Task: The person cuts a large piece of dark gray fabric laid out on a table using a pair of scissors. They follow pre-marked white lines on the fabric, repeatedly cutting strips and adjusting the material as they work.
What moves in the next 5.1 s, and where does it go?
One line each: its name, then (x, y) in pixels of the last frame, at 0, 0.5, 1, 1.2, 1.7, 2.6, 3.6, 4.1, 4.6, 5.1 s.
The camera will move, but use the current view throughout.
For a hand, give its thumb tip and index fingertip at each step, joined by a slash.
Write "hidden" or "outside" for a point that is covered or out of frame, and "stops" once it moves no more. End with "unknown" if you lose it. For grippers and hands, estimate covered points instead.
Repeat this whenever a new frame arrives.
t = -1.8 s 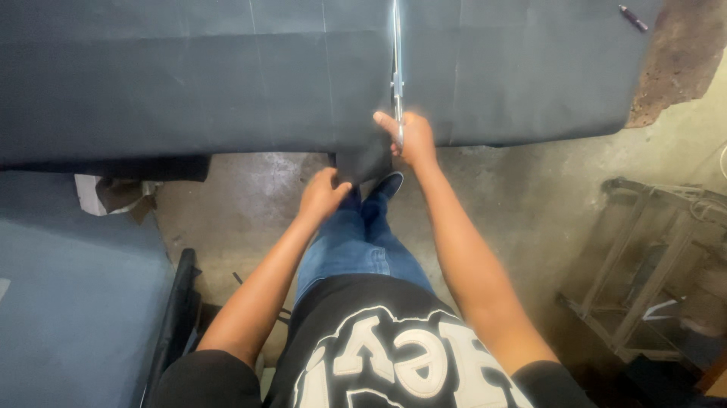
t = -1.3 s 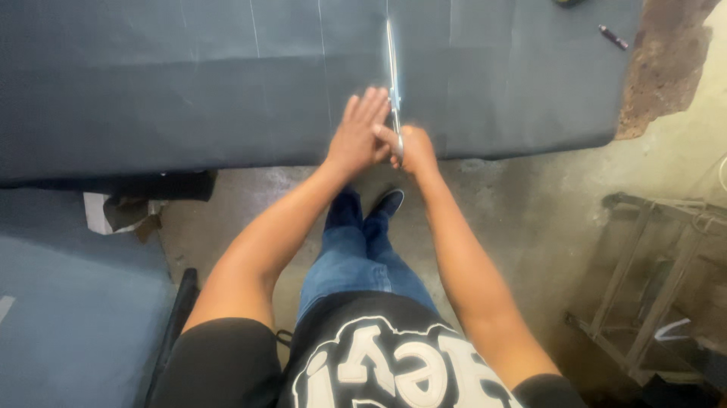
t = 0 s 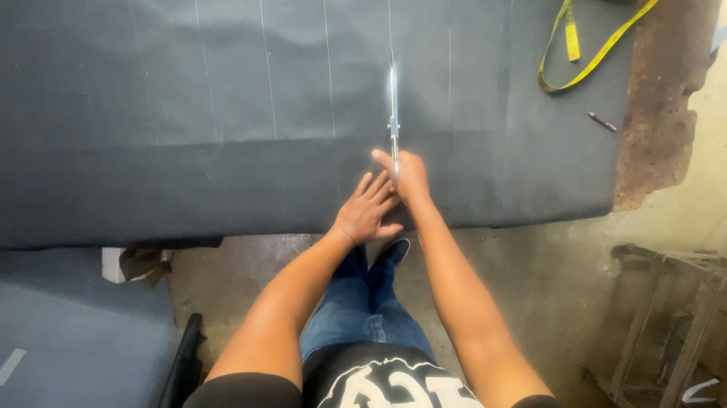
large metal scissors: (394, 126) (392, 94) (391, 53) (391, 36) outside outside outside outside (403, 143) (421, 272)
left hand: (403, 229)/(400, 193) (401, 228)/(404, 190) (400, 226)/(405, 188) (400, 225)/(406, 188) (401, 224)/(406, 186) (402, 220)/(405, 183) (402, 219)/(405, 182) (399, 223)/(405, 185) (380, 224)/(377, 221) (317, 222)/(297, 209)
right hand: (372, 154)/(388, 175) (371, 121)/(384, 140) (371, 80)/(383, 102) (371, 65)/(384, 85) (369, 20)/(382, 42) outside outside (373, 16)/(391, 50) (385, 178)/(400, 191) (406, 301)/(419, 309)

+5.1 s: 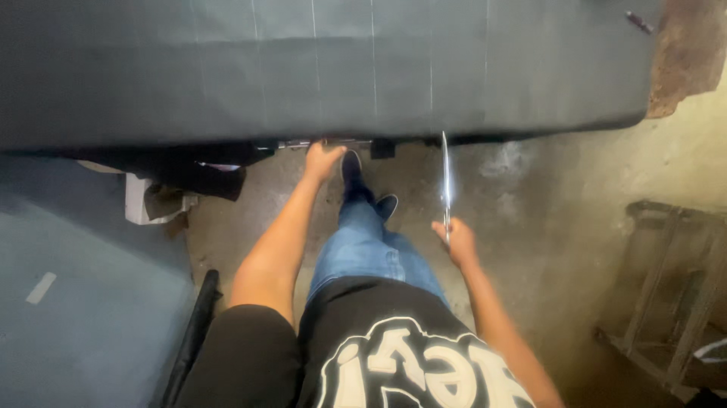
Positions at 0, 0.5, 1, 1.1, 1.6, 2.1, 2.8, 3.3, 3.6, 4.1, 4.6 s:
large metal scissors: (446, 196) (406, 228) (385, 184) (384, 183) (385, 177) (384, 178) (383, 172) (381, 158) (381, 152) (378, 131) (379, 109)
dark gray fabric sheet with white lines: (327, 66) (329, 85) (334, 95) (336, 98) (339, 101) (340, 103) (338, 96) (337, 96) (337, 93) stops
left hand: (345, 148)/(323, 140) (346, 176)/(336, 183) (343, 176)/(343, 173) (345, 177)/(345, 175) (346, 174)/(346, 171) (345, 175)/(344, 174) (346, 174)/(346, 173) (345, 178)/(344, 178) stops
right hand: (432, 224)/(444, 233) (406, 264)/(409, 267) (374, 223)/(378, 225) (369, 218)/(376, 221) (370, 210)/(375, 217) (369, 210)/(376, 219) (364, 201)/(377, 214) (360, 185)/(374, 201) (359, 181)/(375, 198) (356, 160)/(373, 179) (357, 132)/(375, 153)

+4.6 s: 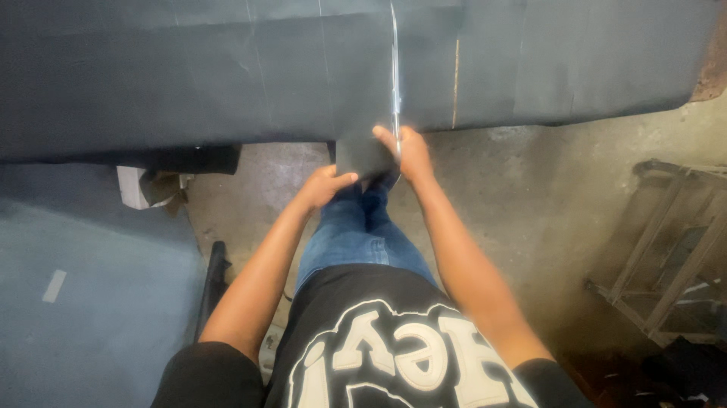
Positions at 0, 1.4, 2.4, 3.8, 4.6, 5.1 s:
large metal scissors: (396, 95) (400, 65) (396, 63) outside outside outside
dark gray fabric sheet with white lines: (343, 68) outside outside stops
left hand: (357, 177)/(355, 175) (343, 124)/(341, 128) (395, 139)/(399, 89) (398, 137)/(401, 92) (395, 133)/(405, 85) (394, 131)/(404, 82)
right hand: (373, 126)/(391, 144) (377, 102)/(398, 131) (380, 97)/(388, 118) (368, 30)/(388, 64) outside outside

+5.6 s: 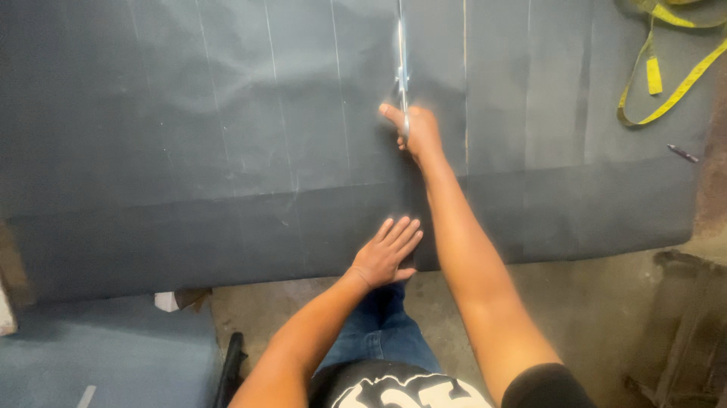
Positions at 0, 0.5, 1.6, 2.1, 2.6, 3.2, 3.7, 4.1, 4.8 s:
large metal scissors: (403, 77) (401, 45) outside outside outside (406, 94) (423, 251) (424, 336) (376, 316)
dark gray fabric sheet with white lines: (350, 136) (350, 136) (350, 136) (350, 136) (350, 136) (350, 136) (350, 136) (356, 150) (355, 178)
left hand: (411, 270)/(422, 233) (413, 270)/(422, 233) (414, 271)/(422, 230) (414, 271)/(422, 230) (413, 271)/(421, 230) (417, 272)/(419, 238) (344, 279)/(323, 267) (332, 267)/(320, 265) (330, 318)/(331, 306)
right hand: (382, 107)/(396, 127) (382, 76)/(395, 97) outside outside outside (390, 129)/(403, 141) (408, 288)/(423, 296) (412, 369)/(420, 373) (368, 358)/(372, 352)

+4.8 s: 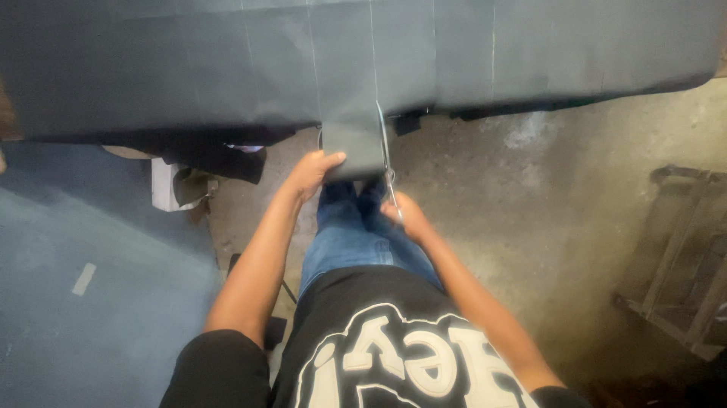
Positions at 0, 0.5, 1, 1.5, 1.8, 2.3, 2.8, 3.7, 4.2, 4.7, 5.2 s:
large metal scissors: (389, 169) (385, 154) (385, 154) (384, 152) (384, 152) (383, 132) (382, 125) (378, 99) (377, 76) (374, 47) (372, 30)
dark gray fabric sheet with white lines: (361, 59) (363, 71) (364, 75) (364, 77) (363, 76) (363, 64) (362, 58) stops
right hand: (381, 209)/(384, 208) (370, 189)/(379, 195) (370, 187)/(378, 195) (372, 184)/(379, 191) (370, 186)/(379, 195) (366, 163)/(380, 178) (360, 156)/(378, 173) (357, 128)/(376, 150) (352, 106)/(374, 126) (353, 74)/(371, 102) (352, 59)/(372, 84)

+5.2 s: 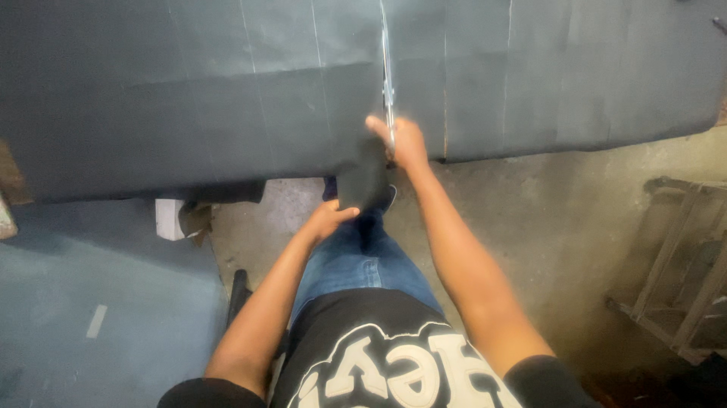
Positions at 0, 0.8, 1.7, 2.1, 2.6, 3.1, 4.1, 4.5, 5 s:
large metal scissors: (389, 90) (386, 47) (390, 44) (386, 29) outside outside outside outside outside
dark gray fabric sheet with white lines: (370, 84) (369, 73) stops
left hand: (360, 211)/(357, 210) (361, 211)/(357, 210) (392, 112)/(386, 62) (400, 130)/(395, 91) (400, 128)/(397, 89) (397, 129)/(398, 87) (398, 122)/(399, 81) (398, 117)/(400, 76) (398, 116)/(400, 74)
right hand: (368, 119)/(387, 139) (365, 74)/(380, 96) (373, 75)/(385, 95) (366, 64)/(381, 89) (361, 34)/(380, 64) outside/(374, 16) outside outside outside

